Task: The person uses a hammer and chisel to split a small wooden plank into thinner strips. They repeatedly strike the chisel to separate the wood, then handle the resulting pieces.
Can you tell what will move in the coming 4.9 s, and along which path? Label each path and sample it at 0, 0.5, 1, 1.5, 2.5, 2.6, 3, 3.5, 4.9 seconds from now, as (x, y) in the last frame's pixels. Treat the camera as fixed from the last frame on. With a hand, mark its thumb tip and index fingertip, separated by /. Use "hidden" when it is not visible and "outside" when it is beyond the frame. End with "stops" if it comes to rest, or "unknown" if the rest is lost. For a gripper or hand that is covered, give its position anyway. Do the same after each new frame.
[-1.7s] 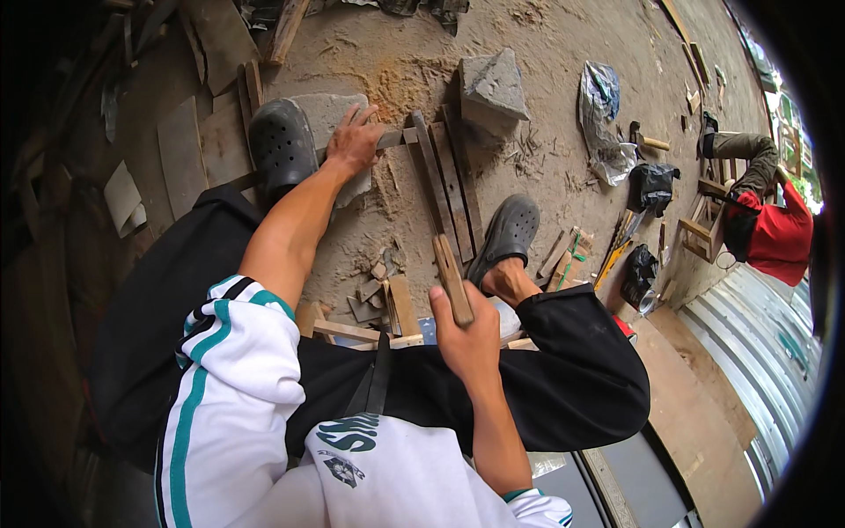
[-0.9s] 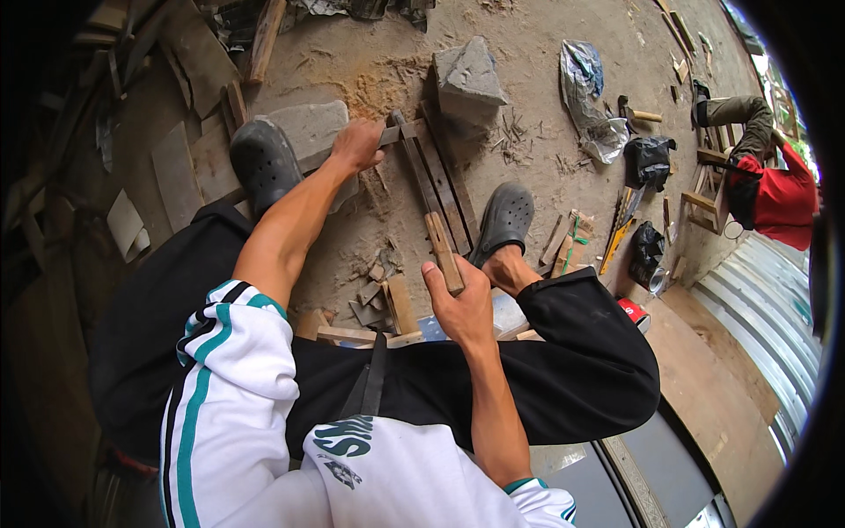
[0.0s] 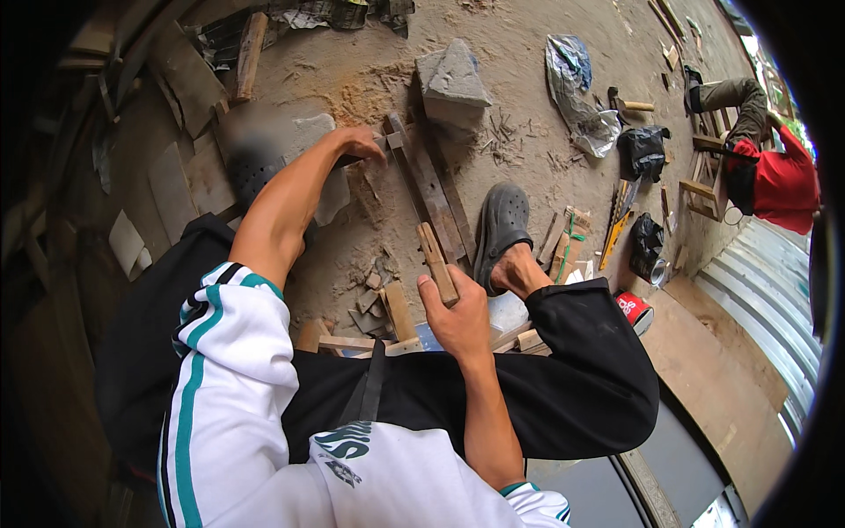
hand saw with wooden handle: (426, 234) (428, 229) (429, 238) (423, 224) (435, 252) (426, 221) (417, 214) (428, 246) (432, 263)
long dark wooden strip: (317, 165) (306, 175) (311, 175) (317, 173) (318, 171) (319, 171) (316, 170) (309, 172) (299, 174)
left hand: (387, 166)/(367, 157) (374, 157)/(367, 147) (366, 159)/(363, 156) (368, 154)/(368, 148) (363, 160)/(363, 153) stops
right hand: (425, 278)/(434, 285) (431, 274)/(438, 279) (429, 284)/(435, 290) (430, 272)/(434, 278) (435, 291)/(441, 303) (432, 270)/(436, 280) (424, 258)/(428, 268) (431, 289)/(436, 297) (435, 306)/(437, 307)

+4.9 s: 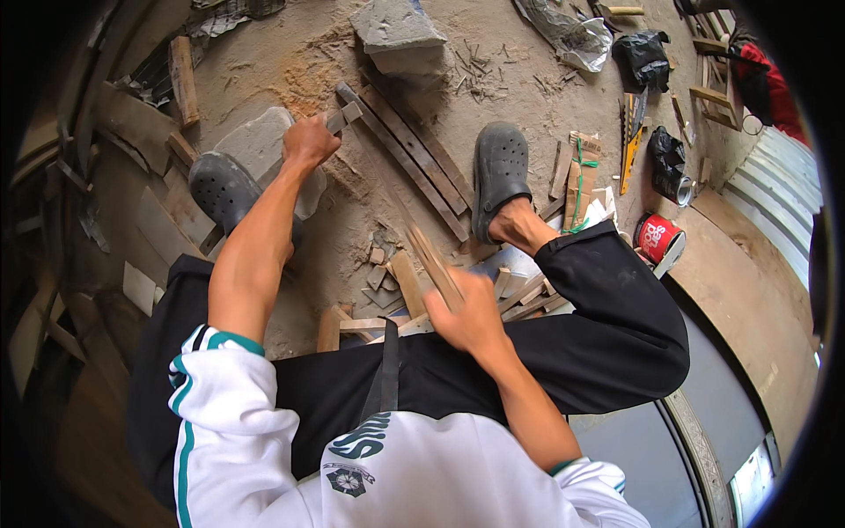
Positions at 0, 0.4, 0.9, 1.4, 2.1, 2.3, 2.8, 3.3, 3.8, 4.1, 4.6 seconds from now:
hand saw with wooden handle: (417, 239) (428, 251) (403, 201) (402, 209) (434, 247) (414, 216) (428, 234) (420, 212) (429, 244) (428, 252) (398, 204)
right hand: (430, 287)/(434, 285) (443, 301)/(454, 305) (419, 250)/(425, 254) (416, 257)/(424, 264) (445, 294)/(452, 302) (430, 266)/(437, 273) (441, 284)/(450, 291) (438, 271)/(445, 277) (437, 297)/(445, 302) (436, 303)/(447, 309) (406, 256)/(415, 253)

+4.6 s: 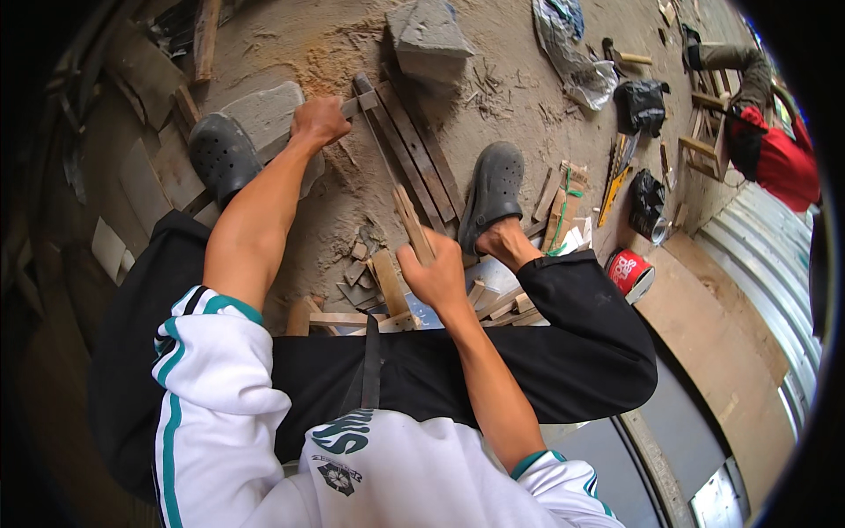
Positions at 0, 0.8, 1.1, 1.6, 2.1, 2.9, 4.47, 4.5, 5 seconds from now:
hand saw with wooden handle: (401, 197) (399, 211) (396, 196) (397, 232) (424, 281) (469, 258) (416, 248) (416, 244) (410, 203)
left hand: (340, 121)/(335, 110) (334, 118)/(327, 110) (334, 115)/(326, 108) (331, 115)/(322, 107) (334, 114)/(324, 103) (358, 140)/(360, 104) (346, 121)/(338, 103) (346, 122)/(338, 104) (348, 132)/(340, 121)
right hand: (402, 248)/(410, 248) (404, 266)/(412, 269) (400, 248)/(405, 255) (399, 286)/(406, 284) (425, 339)/(434, 339) (460, 308)/(467, 305) (414, 299)/(424, 294) (415, 294)/(424, 289) (411, 254)/(419, 260)

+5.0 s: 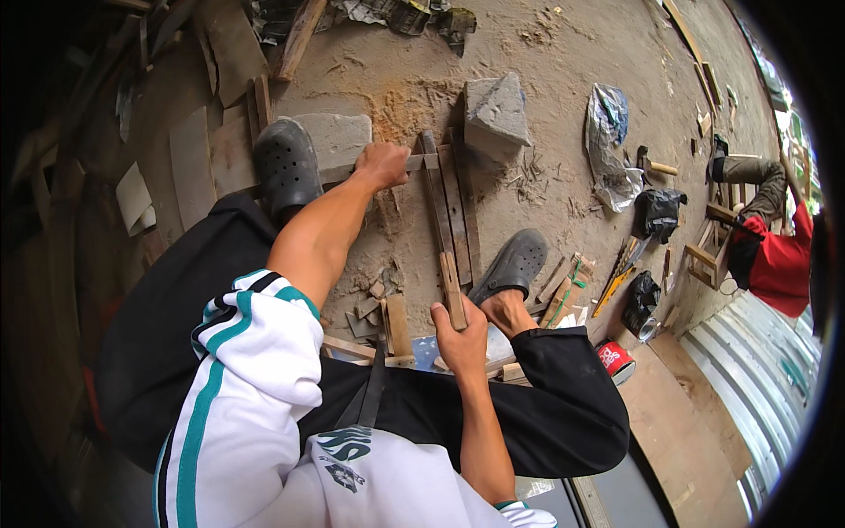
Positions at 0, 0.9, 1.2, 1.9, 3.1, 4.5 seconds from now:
hand saw with wooden handle: (448, 263) (453, 292) (454, 277) (446, 277) (457, 285) (453, 306)
long dark wooden strip: (334, 174) (337, 171) (344, 171) (351, 172) (345, 168) (336, 175)
left hand: (400, 177)/(396, 164) (403, 173)/(398, 164) (402, 173)/(397, 163) (400, 171)/(397, 162) (396, 160)/(393, 154) (397, 173)/(394, 161)
right hand: (437, 306)/(441, 313) (446, 338)/(450, 347) (449, 324)/(451, 332) (437, 325)/(441, 334) (449, 338)/(454, 345) (445, 346)/(450, 354)

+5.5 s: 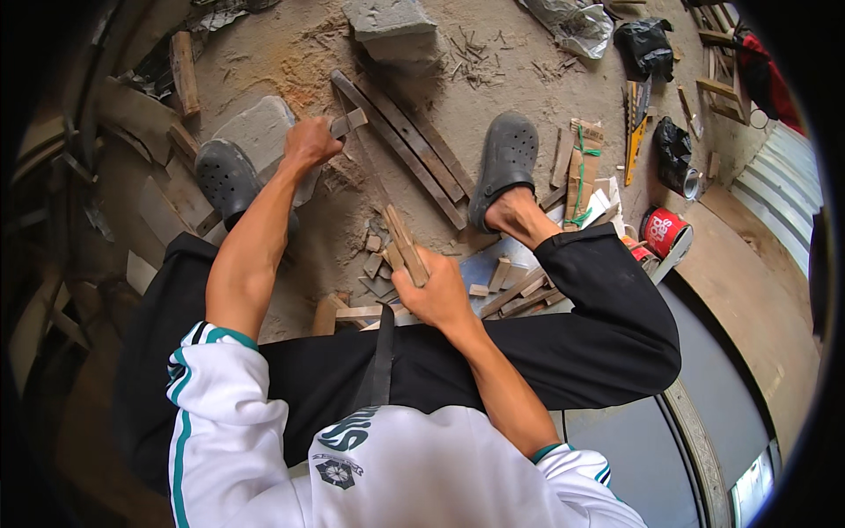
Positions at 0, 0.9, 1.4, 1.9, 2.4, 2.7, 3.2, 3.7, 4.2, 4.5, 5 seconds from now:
hand saw with wooden handle: (391, 216) (384, 187) (419, 251) (400, 201) (419, 228) (409, 203) (424, 232) (420, 216) (398, 183) (421, 222) (401, 189)
left hand: (332, 142)/(326, 134) (325, 126)/(316, 120) (324, 128)/(315, 122) (326, 128)/(319, 121) (329, 128)/(321, 119) (329, 126)/(322, 116) (327, 123)/(320, 115) (328, 126)/(323, 115) (335, 128)/(331, 121) stops
right hand: (398, 273)/(408, 276) (399, 249)/(402, 241) (427, 304)/(433, 297) (413, 252)/(415, 247) (429, 279)/(436, 275) (424, 259)/(420, 244) (436, 284)/(444, 284) (437, 268)/(446, 269) (412, 234)/(421, 237) (430, 272)/(439, 273) (414, 241)/(424, 241)

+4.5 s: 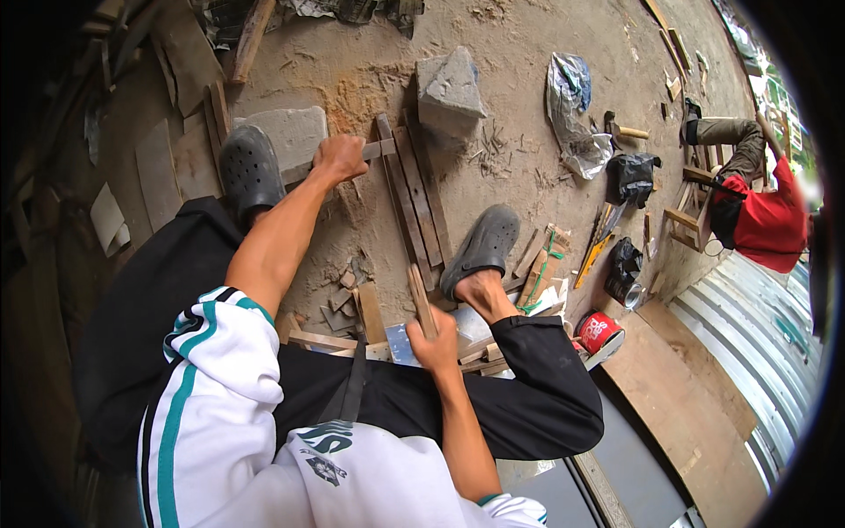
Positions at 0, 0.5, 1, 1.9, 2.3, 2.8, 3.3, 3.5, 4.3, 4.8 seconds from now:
hand saw with wooden handle: (415, 275) (403, 241) (467, 309) (502, 317) (497, 314) (493, 303) (515, 306) (530, 325) (551, 311) (401, 268)
small wooden offcut: hidden hidden hidden (366, 148) (369, 134) (373, 117) (451, 153) (492, 173) (352, 189) (309, 184)
left hand: (353, 164)/(351, 156) (356, 164)/(353, 153) (378, 159)/(373, 143) (372, 126)/(358, 131) (372, 143)/(360, 139) (407, 144)/(397, 132) (464, 161)/(455, 149) (503, 179)/(491, 170) (358, 191)/(346, 193) (309, 182)/(313, 188)
right hand: (410, 319)/(416, 322) (400, 289)/(407, 291) (472, 362)/(478, 357) (492, 364)/(499, 367) (483, 360)/(490, 366) (481, 348)/(487, 354) (501, 339)/(502, 344) (512, 354)/(513, 356) (522, 335)/(505, 331) (397, 295)/(407, 302)

